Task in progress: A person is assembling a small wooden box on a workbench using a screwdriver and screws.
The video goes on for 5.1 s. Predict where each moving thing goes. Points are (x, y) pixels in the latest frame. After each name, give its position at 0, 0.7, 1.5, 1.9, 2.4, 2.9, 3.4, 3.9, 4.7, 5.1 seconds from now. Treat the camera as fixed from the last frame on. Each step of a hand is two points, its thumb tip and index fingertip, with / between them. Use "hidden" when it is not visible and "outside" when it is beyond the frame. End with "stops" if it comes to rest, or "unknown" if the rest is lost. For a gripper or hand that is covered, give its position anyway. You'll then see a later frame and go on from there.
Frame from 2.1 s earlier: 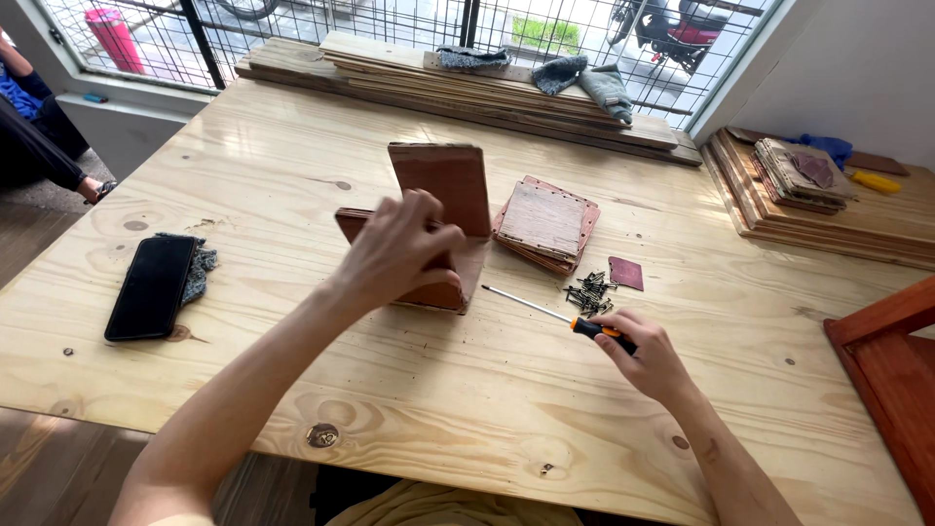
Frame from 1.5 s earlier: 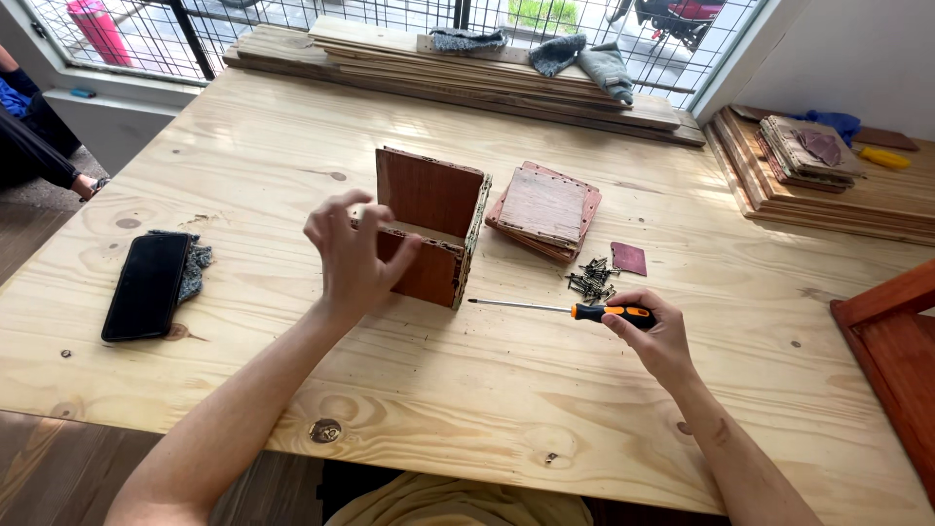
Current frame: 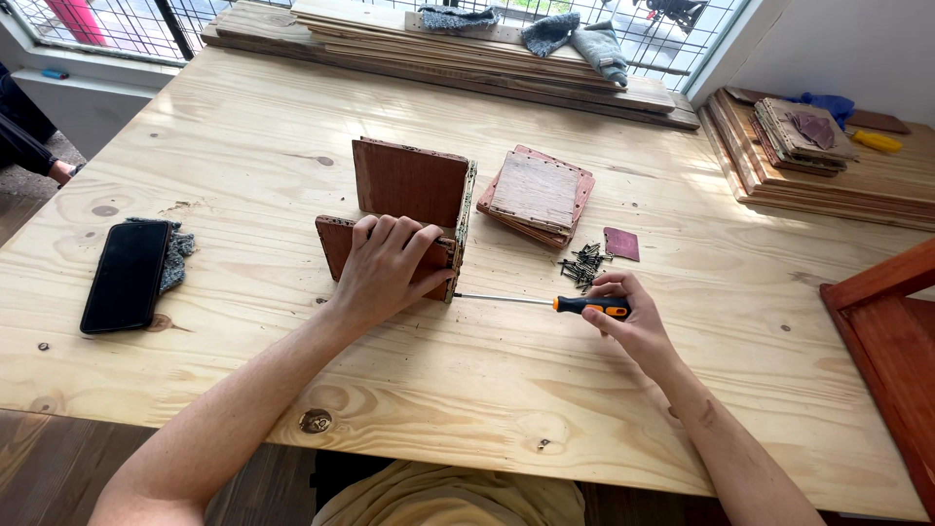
right hand: (583, 311)/(597, 284) (598, 304)/(607, 278) (595, 303)/(600, 280) (593, 305)/(594, 281) (600, 297)/(594, 290) (593, 308)/(603, 272) (596, 298)/(591, 289) (586, 311)/(601, 272) (587, 305)/(578, 301) (586, 302)/(576, 298)

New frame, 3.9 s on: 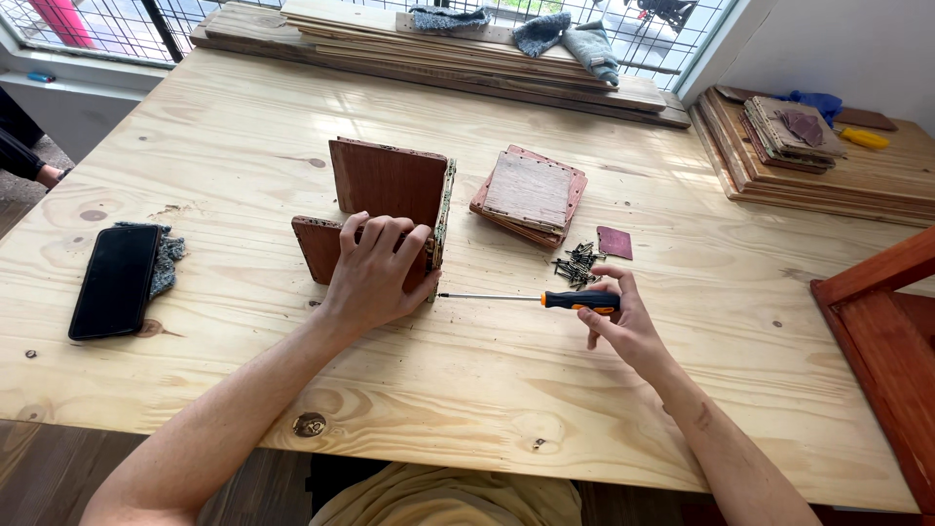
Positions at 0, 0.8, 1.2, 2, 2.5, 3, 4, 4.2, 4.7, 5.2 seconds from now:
left hand: (437, 272)/(426, 230) (435, 274)/(428, 230) (436, 275)/(428, 231) (436, 274)/(428, 231) (431, 275)/(428, 230) (430, 276)/(428, 231) (430, 277)/(427, 231) (429, 276)/(427, 230) (430, 276)/(430, 224) (432, 298)/(430, 290)
right hand: (580, 311)/(594, 272) (581, 305)/(572, 300) (580, 302)/(570, 298) (586, 300)/(580, 288) (579, 307)/(585, 284) (587, 304)/(592, 282) (582, 315)/(591, 279) (580, 309)/(588, 281) (580, 308)/(578, 290) (580, 317)/(588, 289)

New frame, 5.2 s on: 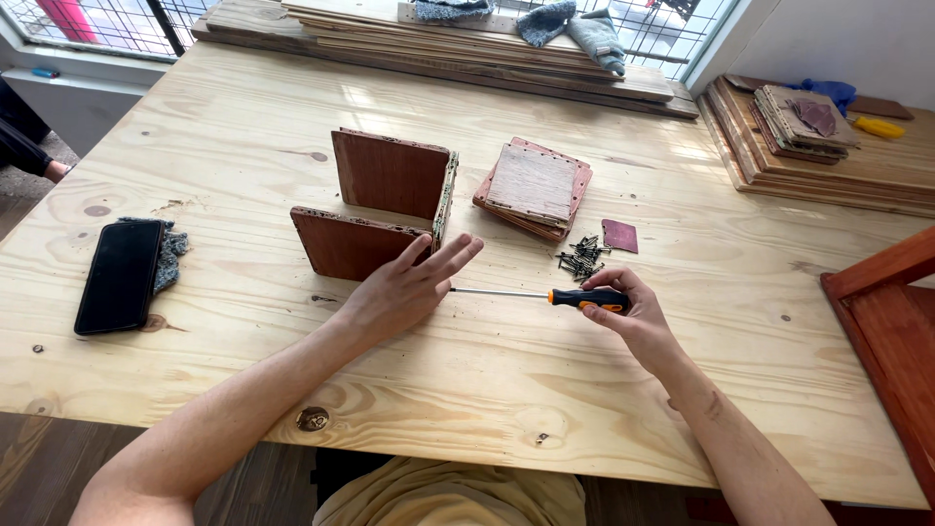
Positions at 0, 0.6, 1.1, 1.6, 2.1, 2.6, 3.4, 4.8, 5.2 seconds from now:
black and orange screwdriver: (545, 295) (546, 315) (557, 284) (545, 284) (541, 290) (543, 288) (543, 286) (539, 293) (539, 294)
left hand: (435, 289)/(433, 282) (513, 288)/(513, 290) (543, 249)/(551, 247) (447, 259)/(425, 231) stops
right hand: (585, 309)/(593, 280) (583, 338)/(581, 320) (603, 296)/(600, 275) (598, 293)/(590, 278) (595, 286)/(581, 296) (597, 284)/(585, 289) (587, 300)/(587, 276) (587, 296)/(573, 297) (592, 294)/(580, 302)

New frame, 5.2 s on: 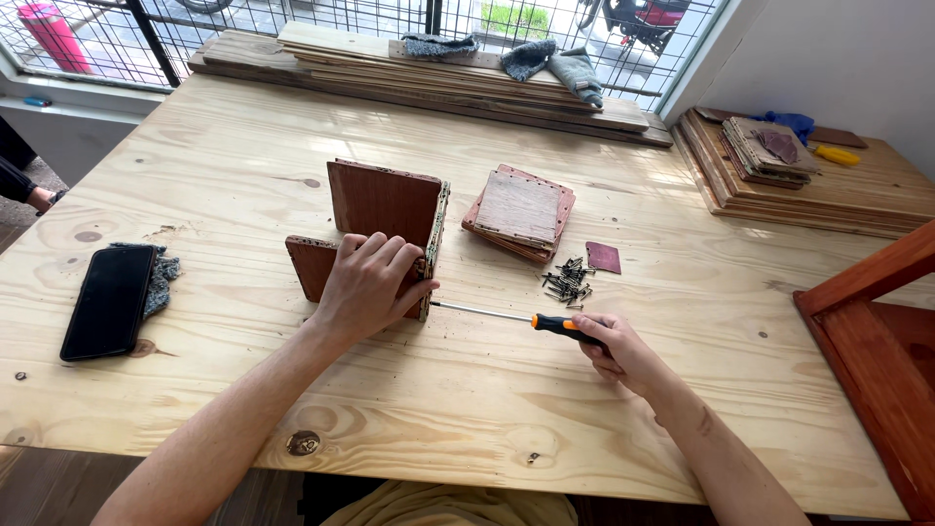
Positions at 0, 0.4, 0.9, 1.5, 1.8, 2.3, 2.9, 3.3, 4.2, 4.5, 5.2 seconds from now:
right hand: (577, 318)/(566, 326) (575, 323)/(561, 329) (573, 322)/(566, 307) (572, 325)/(573, 298) (580, 318)/(575, 299) (583, 312)/(577, 296) (584, 308)/(575, 304) (586, 307)/(577, 302) (584, 316)/(585, 295) (583, 316)/(592, 289) (586, 314)/(599, 284)

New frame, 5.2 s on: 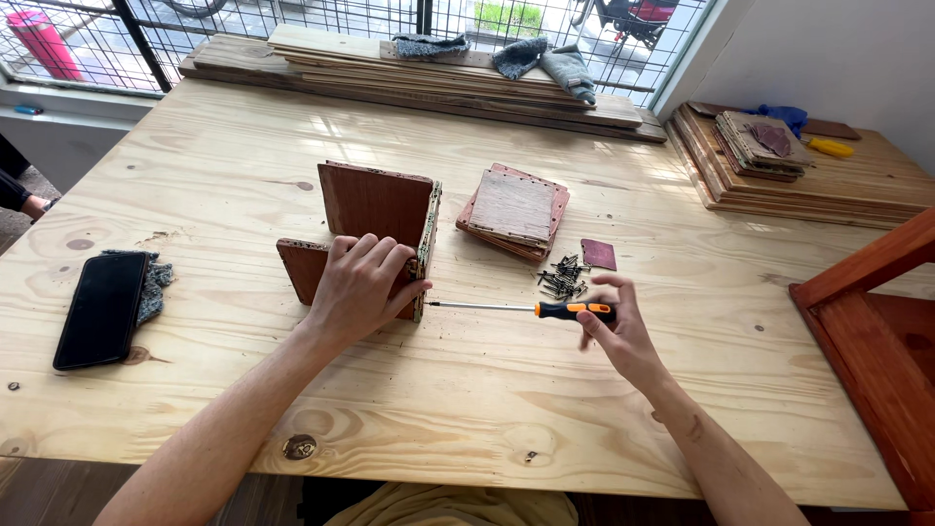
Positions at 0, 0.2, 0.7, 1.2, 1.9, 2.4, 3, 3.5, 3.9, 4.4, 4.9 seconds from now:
black and orange screwdriver: (529, 308) (530, 307) (530, 306) (531, 306) (532, 308) (532, 306) (534, 308) (530, 325) (523, 336) (531, 307) (531, 304)
small black screw: (428, 304) (429, 303) (428, 303) (428, 303) (430, 305) (430, 306) (433, 309) (440, 329) hidden hidden hidden
left hand: (429, 284)/(410, 256) (428, 283)/(410, 257) (428, 283)/(411, 256) (427, 284)/(410, 257) (429, 284)/(410, 257) (427, 283)/(411, 255) (427, 308)/(421, 295) (432, 314)/(435, 305) (533, 290)/(539, 292) (432, 260)/(422, 237) (422, 303)/(414, 259)
right hand: (582, 312)/(594, 282) (586, 305)/(590, 285) (585, 312)/(592, 285) (590, 302)/(588, 289) (592, 301)/(585, 286) (586, 309)/(587, 284) (584, 317)/(586, 291) (574, 330)/(573, 307) (564, 353)/(559, 335) (585, 311)/(581, 294) (586, 309)/(581, 295)

